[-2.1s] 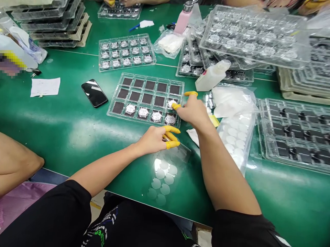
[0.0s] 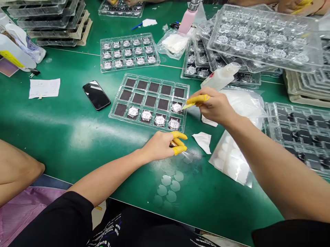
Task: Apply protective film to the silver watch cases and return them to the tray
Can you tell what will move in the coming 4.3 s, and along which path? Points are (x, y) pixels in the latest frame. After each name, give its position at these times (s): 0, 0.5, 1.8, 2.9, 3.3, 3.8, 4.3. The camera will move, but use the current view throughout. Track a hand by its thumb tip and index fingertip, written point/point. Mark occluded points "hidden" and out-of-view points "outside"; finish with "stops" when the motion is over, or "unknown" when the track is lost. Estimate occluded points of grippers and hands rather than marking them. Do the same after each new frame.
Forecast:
silver watch case: (174, 124) (174, 124) (193, 136) (174, 126) (270, 56) stops
clear tray with a few watch cases: (150, 102) (150, 102) (150, 102) (150, 102) (150, 102) (156, 101) outside
clear sheet of round protective films: (173, 177) (172, 179) (175, 177) (174, 179) (171, 181) stops
yellow and white paper piece: (188, 106) (204, 118) (204, 122) stops
left hand: (183, 149)/(187, 141) (184, 149)/(186, 141) (192, 145)/(187, 138) (189, 153)/(187, 150) stops
right hand: (196, 102)/(186, 106) (194, 122)/(192, 119) (191, 140)/(198, 132) (178, 124)/(178, 123) (179, 121)/(185, 122) (181, 112)/(188, 109) outside/(313, 7)

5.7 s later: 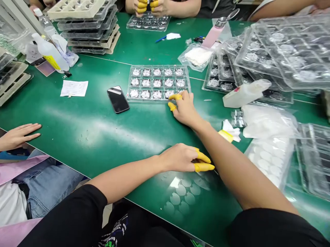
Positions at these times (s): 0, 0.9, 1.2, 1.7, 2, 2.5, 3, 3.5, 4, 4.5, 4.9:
clear tray full of watch cases: (158, 83) (169, 110) (170, 111) (181, 108) (175, 107) (179, 118) (165, 113) stops
silver watch case: (136, 72) (136, 72) (136, 72) (136, 72) (136, 72) (136, 72) (136, 72) (136, 72) (193, 141) (212, 146) (215, 155)
clear sheet of round protective films: (185, 192) (193, 197) (192, 197) (195, 205) (198, 212) (202, 214) (197, 208) (193, 206) (203, 207) (205, 205) (208, 190)
left hand: (213, 171)/(209, 164) (206, 180)/(213, 178) (207, 180)/(214, 179) (213, 193)/(221, 190) (212, 214)/(225, 203) (208, 212)/(220, 203) (207, 211)/(217, 203) (207, 204)/(216, 199) (208, 201)/(216, 198) (210, 199)/(216, 198) (225, 176)/(217, 163)
right hand: (170, 104)/(169, 100) (198, 136)/(205, 137) (205, 135)/(206, 136) (217, 124)/(218, 122) (205, 122)/(201, 122) (204, 88)/(201, 93) (167, 98)/(167, 99) (198, 145)/(197, 146) (196, 143)/(199, 142) (215, 148)/(220, 146) (229, 163)/(238, 157)

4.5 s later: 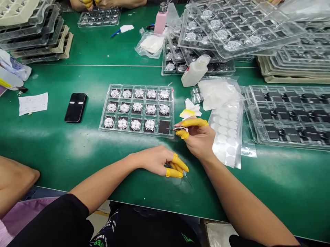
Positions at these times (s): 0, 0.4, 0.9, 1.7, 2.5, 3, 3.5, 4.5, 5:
silver watch case: (179, 128) (182, 136) (170, 141) (173, 138) (178, 135) (178, 134) (196, 128) (186, 133) (183, 130)
clear sheet of round protective films: (178, 184) (176, 170) (168, 175) (169, 173) stops
left hand: (180, 177)/(187, 174) (184, 153)/(181, 143) (170, 146)/(175, 146) (175, 146)/(176, 146) (182, 147)/(176, 140) (182, 147)/(176, 139) (180, 147)/(177, 138) (176, 143)/(176, 138) (179, 146)/(177, 142)
right hand: (174, 130)/(178, 127) (181, 141)/(187, 134) (167, 143)/(170, 131) (173, 139)/(176, 128) (178, 138)/(179, 134) (181, 133)/(179, 134) (194, 134)/(190, 131) (186, 140)/(183, 134) (187, 134)/(182, 132)

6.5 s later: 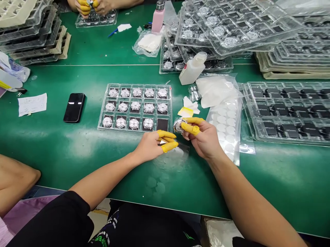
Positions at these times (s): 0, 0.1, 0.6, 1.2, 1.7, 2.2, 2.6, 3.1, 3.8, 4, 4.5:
silver watch case: (179, 126) (180, 127) (169, 138) (169, 136) (168, 137) (169, 139) (170, 137) (171, 142) (171, 137) (171, 137) (167, 134)
clear sheet of round protective films: (164, 170) (164, 169) (161, 169) (165, 169) (165, 170) (165, 170) (170, 166) (168, 170) (168, 167) (168, 169) (163, 167)
small white wiping cloth: hidden hidden (189, 120) (189, 120) (179, 141) (177, 144) (194, 128) (197, 125) stops
left hand: (178, 147)/(176, 137) (178, 147)/(174, 133) (176, 149)/(171, 132) (175, 149)/(172, 131) (174, 148)/(171, 131) (176, 150)/(172, 132) (176, 148)/(171, 131) (170, 146)/(173, 137) (177, 149)/(172, 129) (178, 150)/(173, 130) (174, 147)/(169, 128)
right hand: (182, 126)/(185, 123) (181, 128)/(184, 125) (174, 135)/(175, 127) (186, 130)/(184, 124) (176, 136)/(174, 135) (174, 137)/(174, 136) (187, 124)/(188, 120) (177, 135)/(175, 130) (180, 127)/(182, 136) (181, 127)/(182, 138) (174, 132)/(175, 133)

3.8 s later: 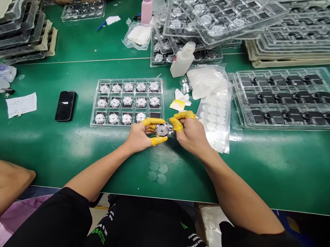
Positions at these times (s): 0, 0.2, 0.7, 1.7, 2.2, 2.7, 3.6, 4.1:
clear sheet of round protective films: (160, 159) (160, 161) (156, 160) (154, 159) (153, 159) (154, 159) (150, 158) (150, 158)
right hand: (170, 120)/(173, 129) (171, 119)/(173, 130) (165, 125)/(166, 126) (160, 127)/(165, 128) (161, 128)/(165, 129) (191, 104)/(184, 116) (164, 119)/(166, 131) (155, 139)/(162, 129)

